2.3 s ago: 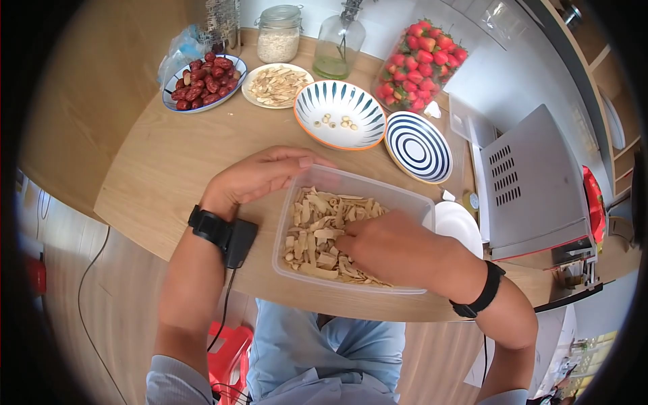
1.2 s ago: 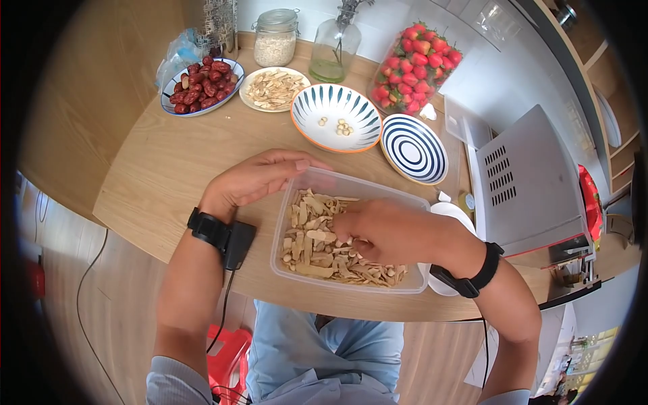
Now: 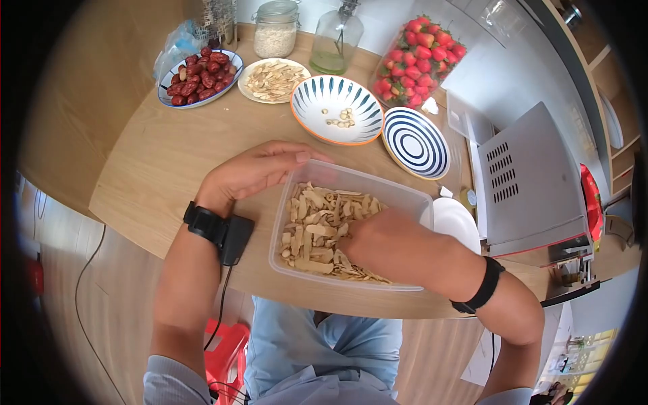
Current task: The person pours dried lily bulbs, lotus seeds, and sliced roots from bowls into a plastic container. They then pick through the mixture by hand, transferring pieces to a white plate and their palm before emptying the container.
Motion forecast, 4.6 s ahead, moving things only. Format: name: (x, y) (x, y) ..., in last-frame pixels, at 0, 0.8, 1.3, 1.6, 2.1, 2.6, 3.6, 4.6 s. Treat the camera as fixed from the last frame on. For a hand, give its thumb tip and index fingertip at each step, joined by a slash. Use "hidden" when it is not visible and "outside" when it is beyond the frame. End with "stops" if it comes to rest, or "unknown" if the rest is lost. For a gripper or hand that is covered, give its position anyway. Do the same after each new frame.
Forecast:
right hand: (363, 253)/(359, 247) (357, 254)/(353, 249) (379, 147)/(371, 138) (368, 142)/(367, 135) (360, 251)/(362, 249) (376, 126)/(369, 113) (405, 233)/(397, 223) (400, 231)/(397, 224)

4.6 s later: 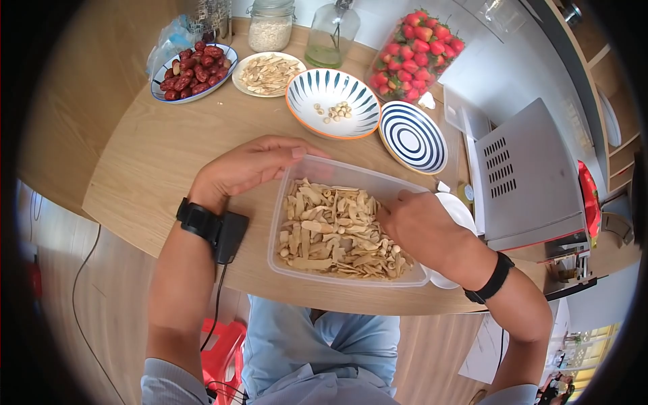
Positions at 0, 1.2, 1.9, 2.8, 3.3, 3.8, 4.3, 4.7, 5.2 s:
lotus seed: hidden hidden hidden hidden hidden hidden (346, 190) (340, 152) hidden
right hand: (398, 226)/(394, 220) (374, 137)/(371, 130) (347, 202)/(339, 196) (343, 196)/(337, 191) (341, 203)/(333, 193) (340, 204)/(335, 196) (359, 193)/(354, 183) (353, 159)/(352, 147) (350, 239)/(342, 233)

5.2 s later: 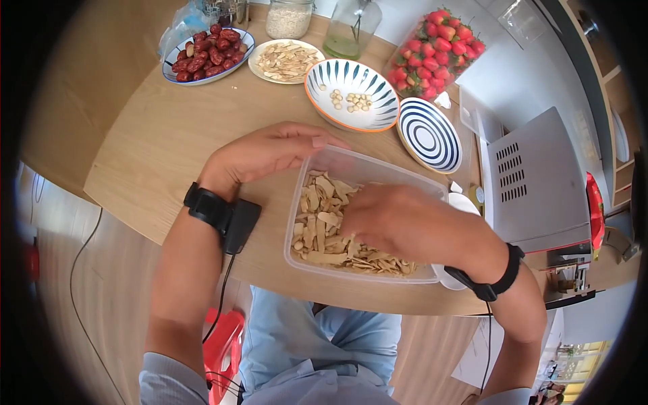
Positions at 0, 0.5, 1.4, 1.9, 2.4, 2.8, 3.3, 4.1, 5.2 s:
right hand: (366, 234)/(359, 228) (376, 211)/(372, 209) (379, 227)/(372, 221) (381, 249)/(377, 245) (382, 219)/(376, 215) (386, 207)/(381, 200) (415, 236)/(405, 229) (403, 125)/(399, 112) (403, 128)/(399, 119)

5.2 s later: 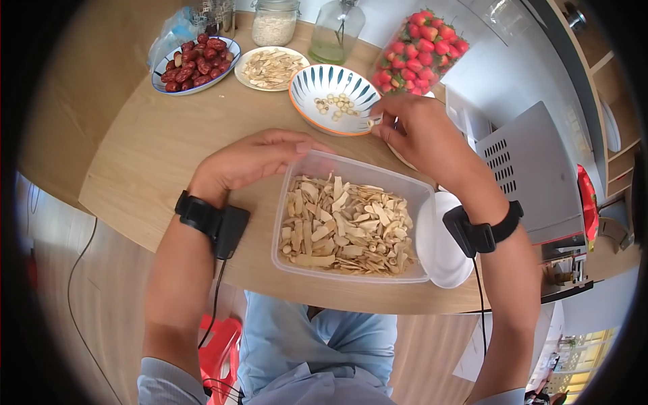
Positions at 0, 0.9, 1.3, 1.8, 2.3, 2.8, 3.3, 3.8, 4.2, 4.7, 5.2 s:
right hand: (385, 130)/(381, 121) (385, 249)/(381, 245) (391, 132)/(388, 126) (384, 241)/(386, 238) (389, 242)/(386, 238) (384, 117)/(383, 112) (391, 238)/(371, 221) (410, 215)/(393, 211) (388, 217)/(386, 216) (411, 228)/(400, 223) (402, 235)/(395, 232)

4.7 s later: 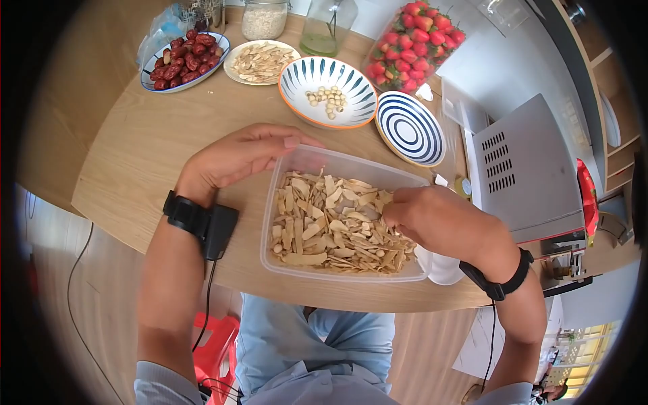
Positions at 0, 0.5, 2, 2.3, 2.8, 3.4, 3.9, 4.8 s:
right hand: (407, 225)/(396, 219) (398, 232)/(391, 229) (381, 118)/(375, 109) (400, 228)/(400, 228) (393, 227)/(392, 224) (396, 225)/(394, 220) (390, 120)/(385, 112) (401, 239)/(398, 235)

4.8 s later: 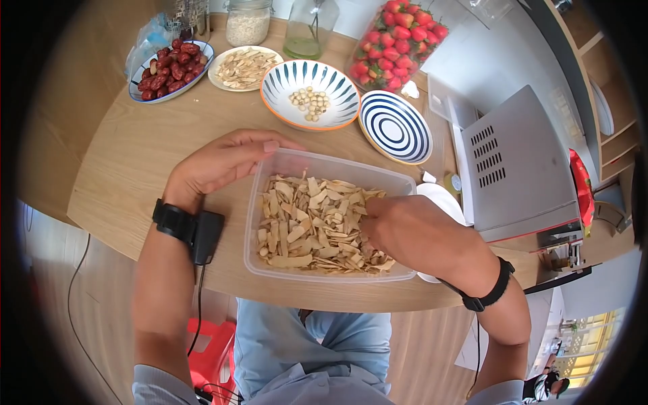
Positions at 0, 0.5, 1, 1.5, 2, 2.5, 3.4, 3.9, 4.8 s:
right hand: (387, 238)/(384, 234) (379, 225)/(367, 217) (390, 231)/(380, 227) (381, 234)/(376, 229) (381, 232)/(374, 225) (374, 122)/(373, 115) (330, 233)/(305, 223) (347, 241)/(342, 236) (346, 227)/(334, 220)

